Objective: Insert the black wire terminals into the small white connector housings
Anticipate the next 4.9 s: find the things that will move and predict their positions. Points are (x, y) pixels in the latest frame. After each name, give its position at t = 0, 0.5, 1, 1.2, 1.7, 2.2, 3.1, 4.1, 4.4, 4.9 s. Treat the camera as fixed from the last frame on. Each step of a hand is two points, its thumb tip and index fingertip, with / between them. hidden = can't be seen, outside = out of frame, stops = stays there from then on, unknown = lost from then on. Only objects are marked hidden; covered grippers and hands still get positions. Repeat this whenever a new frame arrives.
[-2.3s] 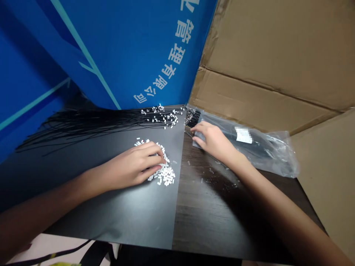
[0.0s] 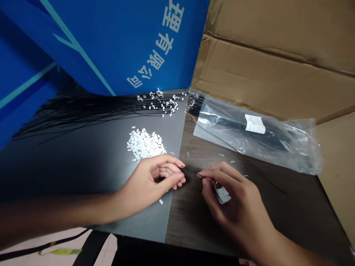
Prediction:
thin black wire: (250, 181) (241, 178) (230, 173) (256, 190) (251, 187) (253, 191) (247, 190) (242, 190) (240, 190) (244, 191)
small white connector housing: hidden hidden hidden hidden (180, 182) (180, 183) (184, 188) (181, 188) stops
left hand: (185, 177)/(185, 171) (178, 175)/(180, 179) (178, 173)/(178, 174) (182, 182)/(183, 183) (184, 187)/(186, 184) (184, 192)/(190, 181) (184, 190)/(187, 191) (180, 189)/(185, 193) (181, 193)/(188, 191) (185, 192)/(186, 188)
right hand: (210, 180)/(197, 182) (217, 176)/(206, 179) (241, 173)/(228, 178) (193, 185)/(185, 172) (193, 185)/(189, 191) (195, 185)/(191, 193) (192, 188)/(188, 194) (186, 192)/(184, 199) (184, 193)/(182, 198) (186, 192)/(185, 197)

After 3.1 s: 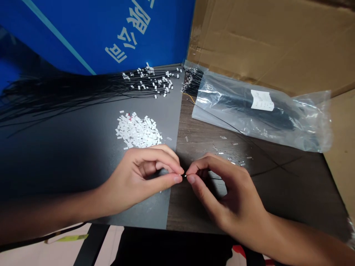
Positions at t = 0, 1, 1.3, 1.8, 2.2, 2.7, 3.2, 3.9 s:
thin black wire: (256, 174) (251, 173) (248, 174) (252, 174) (252, 174) (253, 172) (252, 173) (249, 174)
right hand: (191, 175)/(187, 182) (184, 180)/(183, 187) (182, 181)/(180, 186) (185, 179)/(183, 186) (184, 179)/(185, 187) (184, 175)/(184, 183) (186, 176)/(184, 185) (187, 183)/(187, 190)

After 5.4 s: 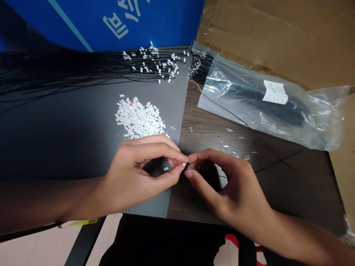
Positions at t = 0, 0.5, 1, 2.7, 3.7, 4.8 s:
small white connector housing: (166, 168) (166, 168) (166, 168) (166, 168) (185, 154) (178, 163)
left hand: (182, 161)/(191, 167) (181, 167)/(185, 176) (180, 168)/(184, 177) unknown
right hand: (186, 170)/(183, 168) (188, 173)/(190, 186) (187, 171)/(187, 185) (170, 176)/(160, 171) (187, 154)/(183, 160) (171, 169)/(184, 167)

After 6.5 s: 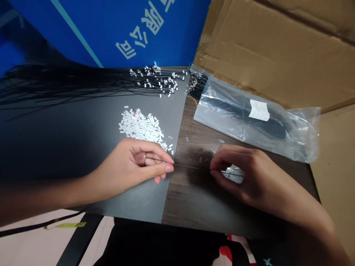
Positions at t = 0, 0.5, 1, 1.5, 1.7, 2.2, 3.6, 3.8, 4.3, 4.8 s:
thin black wire: (214, 171) (217, 179) (220, 171) (239, 185) (238, 186) (236, 185) (233, 187) (232, 187) stops
small white connector housing: hidden hidden hidden (175, 169) (174, 167) (176, 174) (174, 179) stops
left hand: (174, 173)/(172, 168) (177, 178)/(175, 181) (175, 174)/(170, 178) (176, 182)/(185, 173) (176, 180)/(184, 169) (179, 180)/(175, 178) (175, 181)/(177, 179) (174, 180)/(177, 180) (172, 178)/(175, 184) (176, 179)/(177, 186)
right hand: (216, 171)/(214, 177) (181, 175)/(179, 178) (188, 172)/(184, 175) (185, 176)/(189, 184) (183, 176)/(187, 183) (184, 175)/(187, 183) (181, 183)/(182, 191) (181, 183)/(183, 191) (180, 186)/(181, 191) (178, 182)/(178, 189)

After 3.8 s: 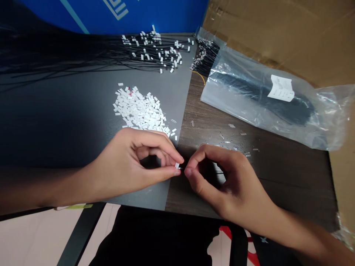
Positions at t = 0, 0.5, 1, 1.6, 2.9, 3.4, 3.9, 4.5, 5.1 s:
thin black wire: (250, 177) (249, 177) (248, 177) (251, 182) (246, 202) (149, 166) outside (25, 66) hidden
small white connector housing: (177, 166) (176, 167) (177, 168) (179, 173) (173, 145) outside outside (126, 50) hidden
left hand: (178, 168)/(182, 167) (176, 166)/(180, 172) (180, 167)/(182, 175) (181, 169)/(192, 176) (176, 157)/(179, 151) outside outside (119, 49)/(128, 52) (131, 63)/(138, 71)
right hand: (186, 171)/(188, 180) (185, 174)/(186, 180) (183, 170)/(182, 178) (182, 176)/(185, 182) (189, 175)/(185, 171) (166, 234)/(151, 210) (186, 70)/(191, 67) (184, 65)/(189, 61) (188, 56)/(184, 56)

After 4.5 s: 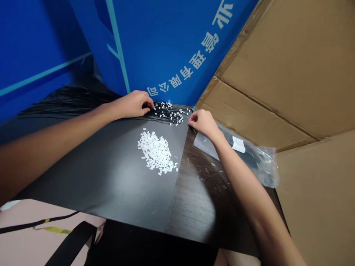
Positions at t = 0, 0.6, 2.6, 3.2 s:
thin black wire: hidden (227, 141) (248, 144) (227, 187)
small white connector housing: hidden hidden (184, 173) (179, 180)
left hand: (150, 109)/(153, 109) (159, 120)/(159, 123) (184, 173)/(186, 174) (185, 180)/(187, 184)
right hand: (186, 121)/(189, 120) (189, 118)/(186, 117) (218, 150)/(218, 141) (185, 189)/(190, 175)

